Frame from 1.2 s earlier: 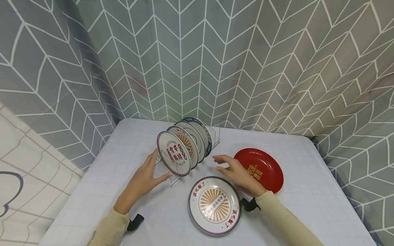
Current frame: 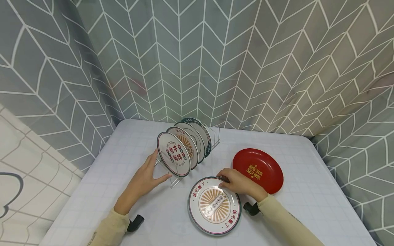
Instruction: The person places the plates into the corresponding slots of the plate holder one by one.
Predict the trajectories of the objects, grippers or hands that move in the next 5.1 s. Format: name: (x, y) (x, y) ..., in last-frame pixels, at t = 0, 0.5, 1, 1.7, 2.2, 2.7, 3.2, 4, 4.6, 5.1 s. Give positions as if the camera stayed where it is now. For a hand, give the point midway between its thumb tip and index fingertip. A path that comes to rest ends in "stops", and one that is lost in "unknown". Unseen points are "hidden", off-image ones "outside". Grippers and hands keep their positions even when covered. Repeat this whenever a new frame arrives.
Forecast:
white plate with orange sunburst and red lettering: (214, 206) (215, 206) (215, 205) (213, 195) (216, 154) (226, 117) (224, 115) (206, 126) (200, 131) (200, 131)
right hand: (216, 184) (217, 183) (221, 181) (222, 173) (235, 137) (249, 107) (243, 105) (217, 119) (208, 126) (208, 127)

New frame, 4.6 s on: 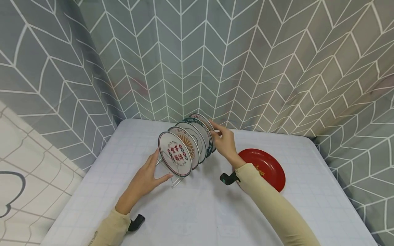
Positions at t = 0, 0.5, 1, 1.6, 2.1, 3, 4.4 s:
right hand: (209, 126) (209, 127) (211, 126) (212, 126) (213, 123) (272, 149) (283, 173)

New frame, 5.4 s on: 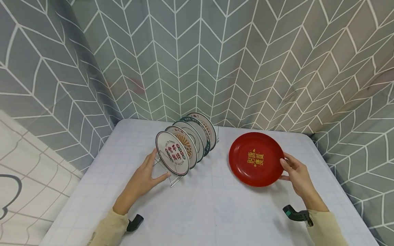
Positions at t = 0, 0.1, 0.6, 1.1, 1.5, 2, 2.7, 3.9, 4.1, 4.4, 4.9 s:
red plate with gold characters: (256, 159) (257, 154) (247, 128) (230, 114) (221, 114) (212, 120) (205, 124) stops
right hand: (283, 155) (283, 150) (272, 124) (251, 106) (236, 106) (224, 112) (214, 118) (218, 125) (219, 134) (197, 158) (166, 170)

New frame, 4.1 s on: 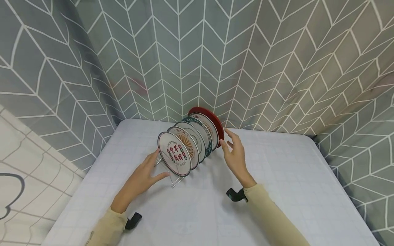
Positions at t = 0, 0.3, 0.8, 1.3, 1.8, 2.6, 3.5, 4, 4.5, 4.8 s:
wire plate rack with plates: (186, 154) (186, 154) (186, 154) (186, 153) (186, 153) (197, 153) (204, 156) stops
left hand: (161, 161) (158, 154) (162, 158) (162, 158) (162, 158) (179, 171) (193, 180) (200, 184) stops
right hand: (221, 135) (199, 159) (168, 170) (167, 167) (167, 166) (186, 175) (202, 181) (210, 184) stops

